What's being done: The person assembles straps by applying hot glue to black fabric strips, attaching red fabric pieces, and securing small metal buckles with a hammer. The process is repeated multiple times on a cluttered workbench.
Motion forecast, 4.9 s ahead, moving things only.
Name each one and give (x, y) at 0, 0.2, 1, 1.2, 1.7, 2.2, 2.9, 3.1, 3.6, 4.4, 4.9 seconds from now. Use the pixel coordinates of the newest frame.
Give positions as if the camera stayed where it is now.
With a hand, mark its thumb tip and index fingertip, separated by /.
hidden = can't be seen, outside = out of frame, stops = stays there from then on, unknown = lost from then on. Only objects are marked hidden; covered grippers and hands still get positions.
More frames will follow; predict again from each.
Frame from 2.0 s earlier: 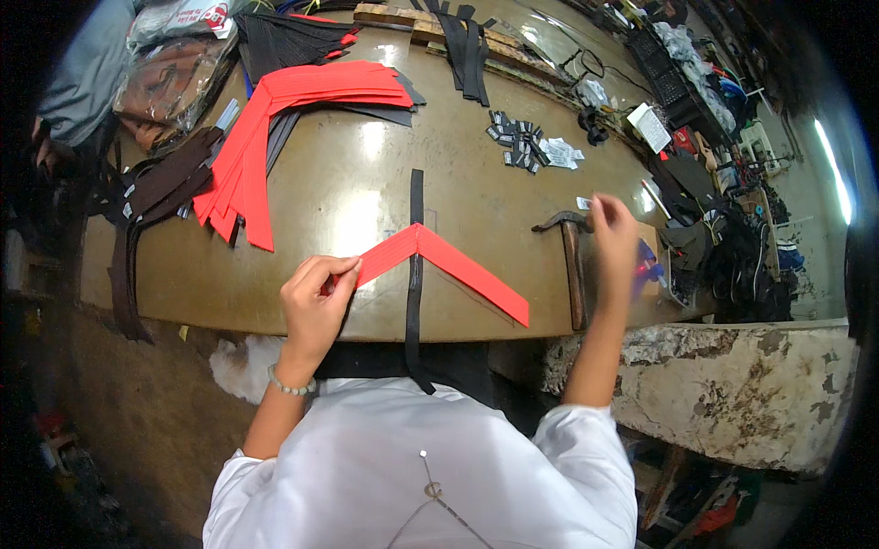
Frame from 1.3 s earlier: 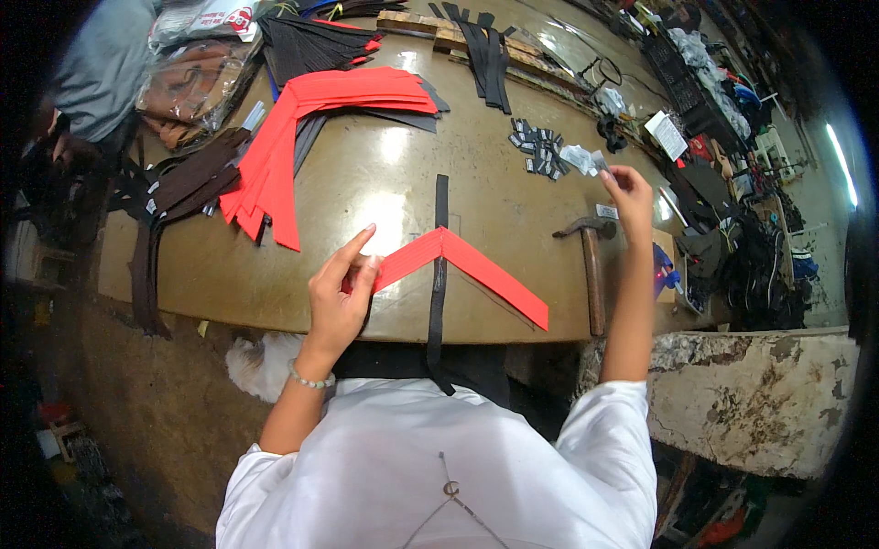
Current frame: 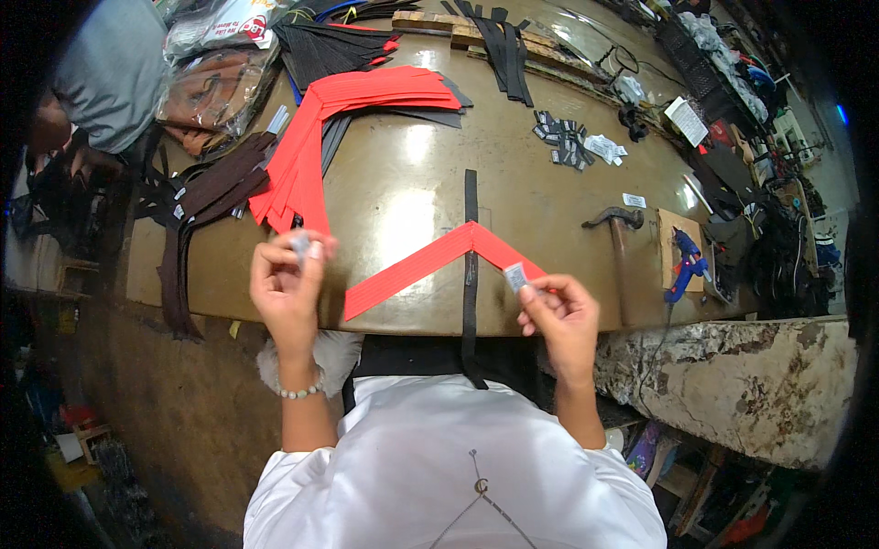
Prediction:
red V-shaped strap: (471, 235) (471, 235) (471, 235) (471, 235) (471, 235) (471, 235) (471, 235) (471, 235) (471, 235) (471, 235) (483, 179)
black fabric strip: (471, 277) (471, 277) (471, 277) (471, 277) (471, 277) (471, 277) (482, 233) (481, 229) (473, 205) (473, 205) (527, 168)
small white label: (515, 277) (502, 273) (477, 292) (475, 291) (468, 240) (469, 239) (464, 241) (462, 242) (349, 239) (175, 242) (175, 242)
small white label: (301, 247) (407, 291) (425, 299) (424, 297) hidden hidden hidden hidden hidden hidden hidden
claw hammer: (618, 250) (618, 250) (618, 250) (618, 250) (618, 250) (618, 250) (618, 250) (618, 250) (617, 225) (529, 255) (628, 253)
left hand: (320, 247)/(309, 256) (431, 292)/(426, 260) (468, 298)/(467, 291) (462, 291)/(460, 285) (459, 241)/(446, 236) (458, 241)/(451, 233) (460, 245)/(454, 236) (466, 246)/(457, 232) (470, 249)/(467, 224) (444, 257)/(440, 244) (395, 152)/(402, 136)
right hand: (518, 295)/(518, 287) (513, 293)/(509, 275) (484, 296)/(477, 285) (483, 291)/(476, 283) (475, 239)/(483, 241) (488, 270)/(507, 265) (480, 230)/(476, 220) (484, 226)/(479, 217) (613, 225)/(634, 214) (538, 275)/(546, 287) (643, 263)/(623, 276)

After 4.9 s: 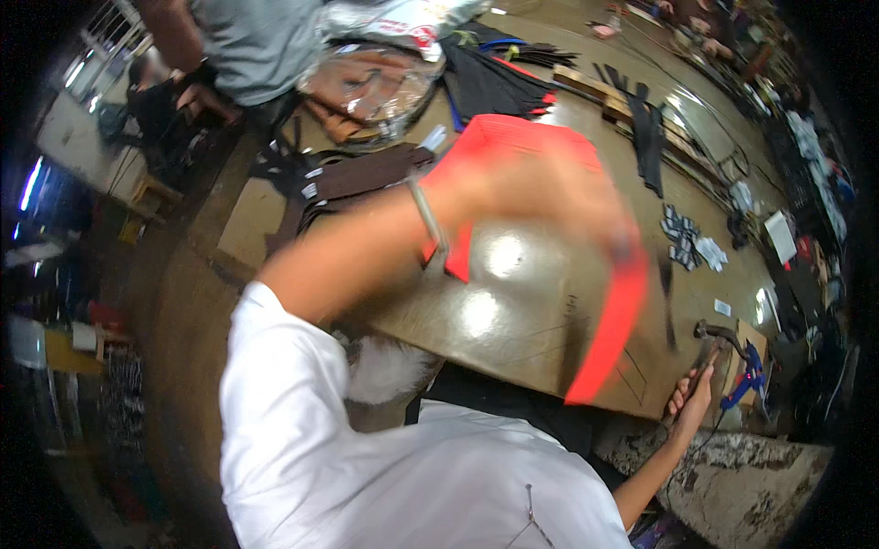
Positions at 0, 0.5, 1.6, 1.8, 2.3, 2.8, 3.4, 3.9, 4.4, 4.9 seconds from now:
red V-shaped strap: (628, 268) (167, 276) (313, 208) stops
black fabric strip: (662, 268) (183, 290) (340, 233) stops
small white label: hidden hidden (406, 307) hidden hidden hidden hidden (518, 363) stops
blue hot glue gun: (749, 373) (749, 373) (749, 373) (749, 373) (749, 373) (749, 373) (749, 373) (749, 373) (757, 371) (633, 312)
black fabric strip: hidden hidden hidden hidden (676, 155) (638, 269) (610, 301) (605, 285) stops
left hand: (561, 218)/(571, 206) (152, 279)/(164, 280) (426, 286)/(419, 271) (497, 328)/(507, 322) (509, 325)/(515, 316) (571, 343)/(564, 345) (545, 384)/(545, 374) (542, 397)/(555, 366) stops
right hand: (714, 367)/(693, 375) (709, 365)/(687, 372) (721, 360)/(730, 357) (712, 255)/(715, 250) (669, 182)/(672, 187) (571, 361)/(567, 364) (596, 223)/(597, 218) (646, 259)/(657, 238) (749, 364)/(752, 372) (631, 325)/(644, 301)

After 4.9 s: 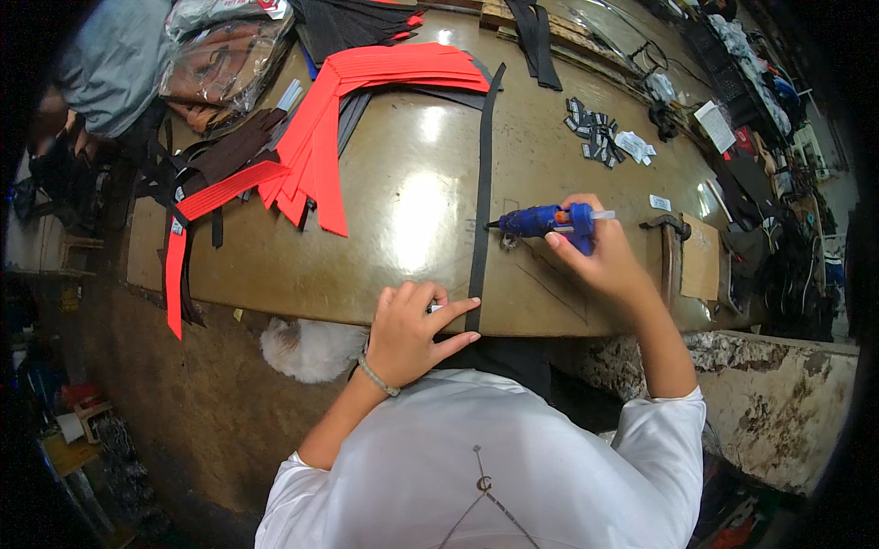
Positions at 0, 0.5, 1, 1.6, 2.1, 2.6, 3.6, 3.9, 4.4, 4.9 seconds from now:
small white label: (434, 306) (435, 308) (336, 163) (299, 53) (444, 205) (439, 220) hidden hidden hidden hidden
blue hot glue gun: (552, 224) (544, 190) (716, 257) (719, 273) (713, 269) (713, 269) (728, 253) (564, 210) (547, 211) (726, 242)
red V-shaped strap: hidden hidden (332, 67) (338, 29) (493, 202) (482, 215) (489, 226) stops
left hand: (471, 336)/(472, 303) (472, 337)/(473, 302) (368, 151)/(360, 138) (340, 35)/(325, 30) (480, 197)/(469, 187) (467, 213)/(453, 210) (467, 219)/(471, 204) (462, 217)/(463, 210) (463, 218)/(462, 210) (457, 212)/(458, 202)
right hand: (550, 239)/(561, 209) (542, 214)/(549, 182) (716, 251)/(716, 263) (711, 284)/(719, 272) (509, 196)/(514, 180) (493, 216)/(498, 202) (708, 246)/(722, 248) (555, 226)/(577, 198) (541, 226)/(563, 202) (721, 246)/(717, 245)

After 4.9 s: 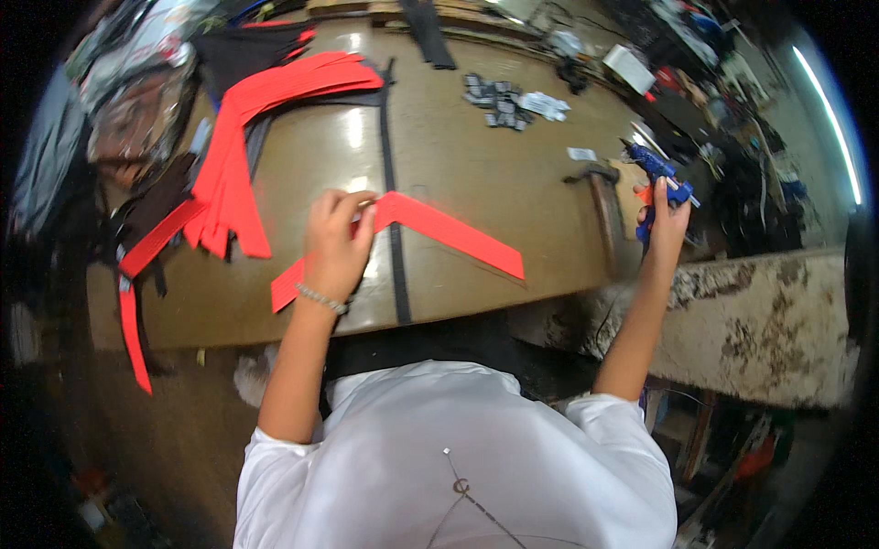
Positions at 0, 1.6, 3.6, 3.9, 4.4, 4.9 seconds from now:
blue hot glue gun: (659, 176) (661, 211) stops
black fabric strip: (389, 181) (389, 181) (389, 181) (389, 181) (393, 211) (398, 206)
small black label: hidden (534, 160) (399, 242) (398, 240) (393, 243) (391, 241)
left hand: (370, 210)/(370, 200) (364, 221)/(362, 215) (394, 238)/(382, 233) (396, 239)/(382, 231) (392, 247)/(391, 232) (396, 248)/(391, 235)
right hand: (655, 182)/(653, 182) (527, 168)/(529, 164) (445, 274)/(432, 258) (440, 335)/(409, 311) (425, 243)/(415, 228) (411, 216)/(416, 217)

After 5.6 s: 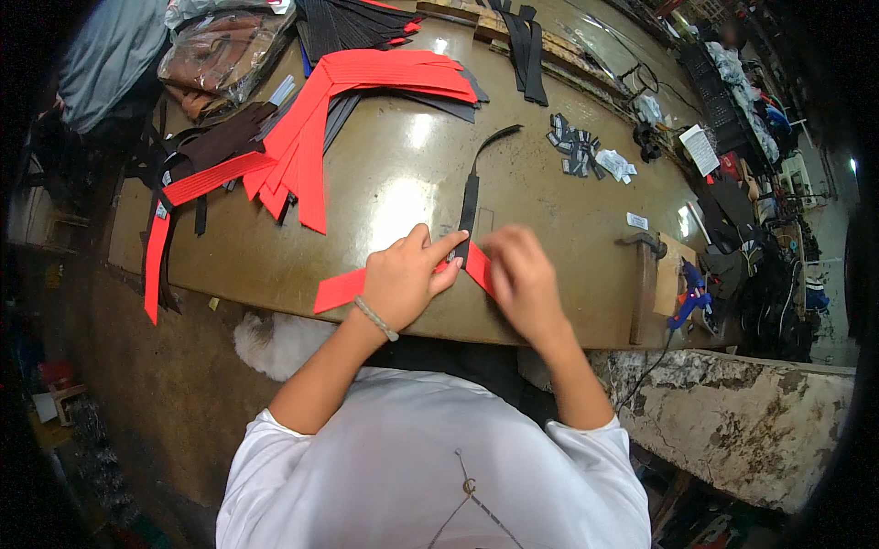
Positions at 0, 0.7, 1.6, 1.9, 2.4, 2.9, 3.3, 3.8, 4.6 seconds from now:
small white label: hidden hidden (418, 258) (418, 259) hidden hidden hidden hidden (430, 216)
claw hammer: (641, 274) (641, 274) (524, 252) (497, 261) (620, 262) (623, 271) stops
black fabric strip: (468, 209) (468, 209) (468, 209) (468, 209) (468, 209) (505, 216) (503, 227) (464, 220) (463, 246)
red V-shaped strap: (471, 257) (471, 257) (471, 257) (471, 257) (471, 257) (473, 236) (479, 280) (475, 243) (471, 241)
left hand: (452, 261)/(462, 235) (444, 259)/(447, 243) (432, 254)/(432, 236) (432, 253)/(428, 237) (439, 258)/(435, 239) (464, 290)/(461, 278) (466, 273)/(460, 259) (446, 232)/(441, 220) (446, 237)/(461, 225)
right hand: (493, 254)/(488, 232) (473, 287)/(462, 253) (506, 272)/(525, 255) (491, 277)/(509, 275) (619, 272)/(635, 258) (463, 241)/(461, 253) (473, 279)/(462, 270) (466, 241)/(471, 196) (469, 270)/(459, 257)

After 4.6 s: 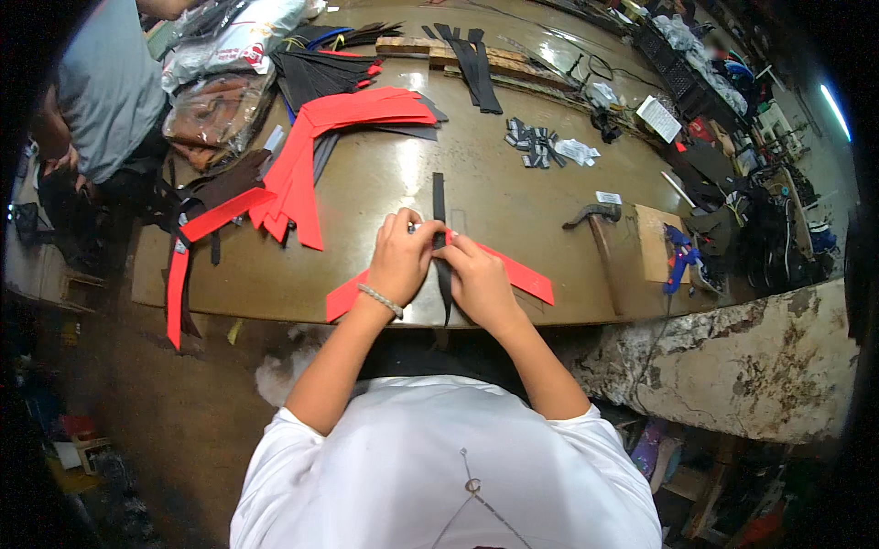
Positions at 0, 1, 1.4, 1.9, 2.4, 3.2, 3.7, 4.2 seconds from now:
small white label: (412, 226) (410, 261) (416, 268) (417, 266) (407, 259) (457, 269) (473, 281) (471, 282)
blue hot glue gun: (680, 254) (685, 247) (495, 215) (486, 248) (679, 250) (674, 258) stops
black fabric strip: (441, 244) (438, 267) stops
left hand: (429, 243)/(440, 229) (417, 252)/(421, 238) (424, 259)/(428, 246) (425, 257)/(429, 245) (410, 264)/(419, 215) (431, 281)/(442, 269) (454, 286)/(460, 268) (458, 289)/(460, 276)
right hand: (453, 268)/(441, 257) (674, 240)/(696, 241) (496, 230)/(511, 209) (492, 267)/(505, 239) (677, 246)/(686, 266) (480, 258)/(471, 248) (473, 269)/(463, 258) (483, 283)/(478, 285)

